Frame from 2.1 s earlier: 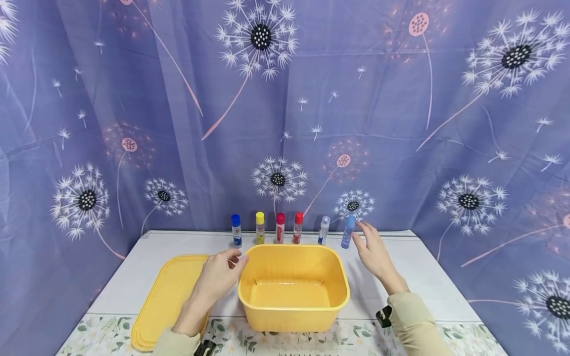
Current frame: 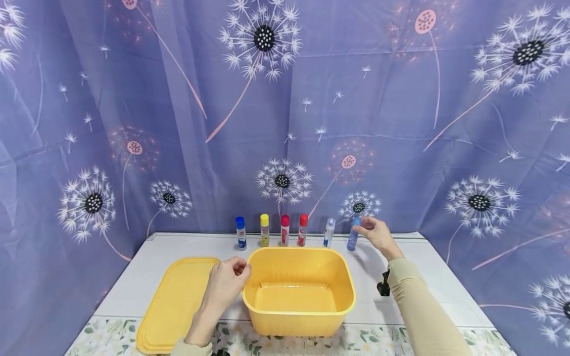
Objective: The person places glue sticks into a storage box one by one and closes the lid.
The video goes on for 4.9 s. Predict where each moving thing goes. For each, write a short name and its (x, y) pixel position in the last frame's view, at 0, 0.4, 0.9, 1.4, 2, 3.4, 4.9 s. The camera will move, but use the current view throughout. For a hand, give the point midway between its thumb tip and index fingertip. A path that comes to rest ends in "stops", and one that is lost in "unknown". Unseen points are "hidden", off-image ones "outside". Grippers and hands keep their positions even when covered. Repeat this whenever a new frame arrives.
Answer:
translucent glue stick with light blue cap: (354, 234) (354, 234) (357, 233) (359, 230) (355, 220) (311, 250) (297, 274)
right hand: (359, 224) (360, 223) (364, 222) (366, 219) (360, 208) (316, 237) (299, 267)

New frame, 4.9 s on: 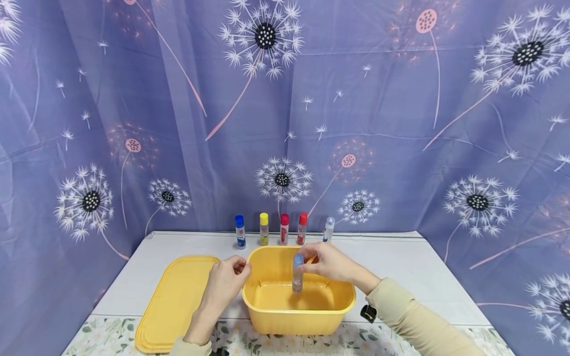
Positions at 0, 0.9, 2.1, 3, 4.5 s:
right hand: (299, 266) (299, 273) (301, 275) (302, 261) (343, 220)

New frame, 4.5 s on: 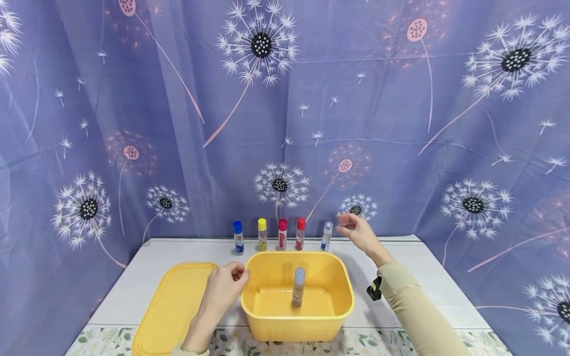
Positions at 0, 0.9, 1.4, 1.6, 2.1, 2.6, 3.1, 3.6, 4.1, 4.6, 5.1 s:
white and blue glue stick with clear cap: (327, 236) (327, 236) (326, 237) (326, 236) (327, 235) (329, 234) (328, 231) (327, 225) (324, 224) (323, 231) (323, 240)
right hand: (341, 224) (334, 231) (331, 228) (331, 228) (331, 228) (332, 227) (331, 222) (330, 216) (327, 215) (326, 223) (326, 233)

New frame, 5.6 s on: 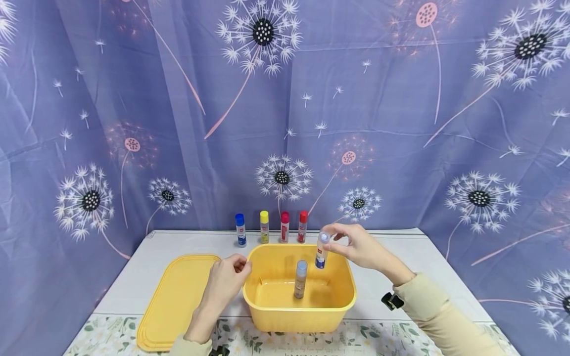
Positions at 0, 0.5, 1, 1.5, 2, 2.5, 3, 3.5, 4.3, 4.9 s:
white and blue glue stick with clear cap: (322, 250) (318, 268) (316, 278) stops
right hand: (324, 242) (320, 263) (317, 272) (318, 275) (316, 276) (316, 274) (316, 270) (325, 243) (317, 218) (310, 218)

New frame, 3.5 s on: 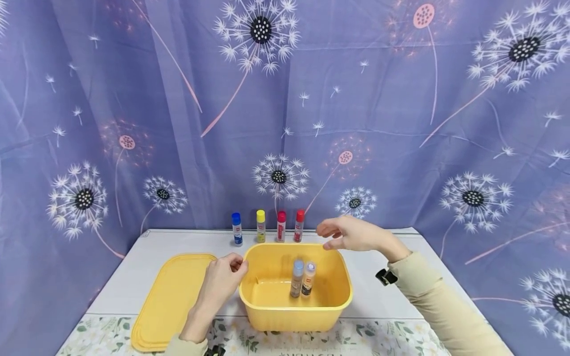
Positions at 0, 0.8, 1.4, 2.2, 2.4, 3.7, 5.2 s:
glue stick with bright red cap: (299, 225) (299, 225) (299, 225) (300, 225) (301, 226) (321, 211) (330, 269)
right hand: (322, 242) (314, 218) (307, 217) (302, 219) (303, 220) (330, 204) (331, 262)

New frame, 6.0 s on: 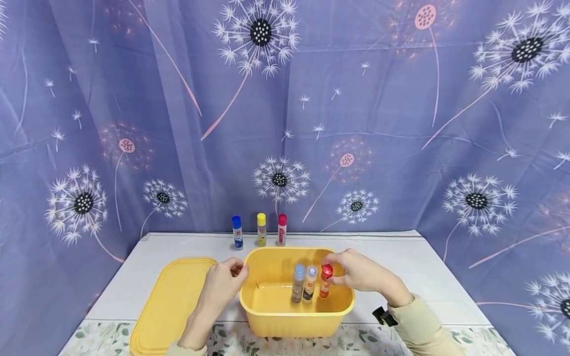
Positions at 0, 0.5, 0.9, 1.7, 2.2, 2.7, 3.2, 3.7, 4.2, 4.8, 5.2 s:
right hand: (327, 276) (328, 279) (327, 280) (325, 279) (323, 276) (321, 268) (329, 251) (349, 247) (352, 258) (344, 266) (344, 266)

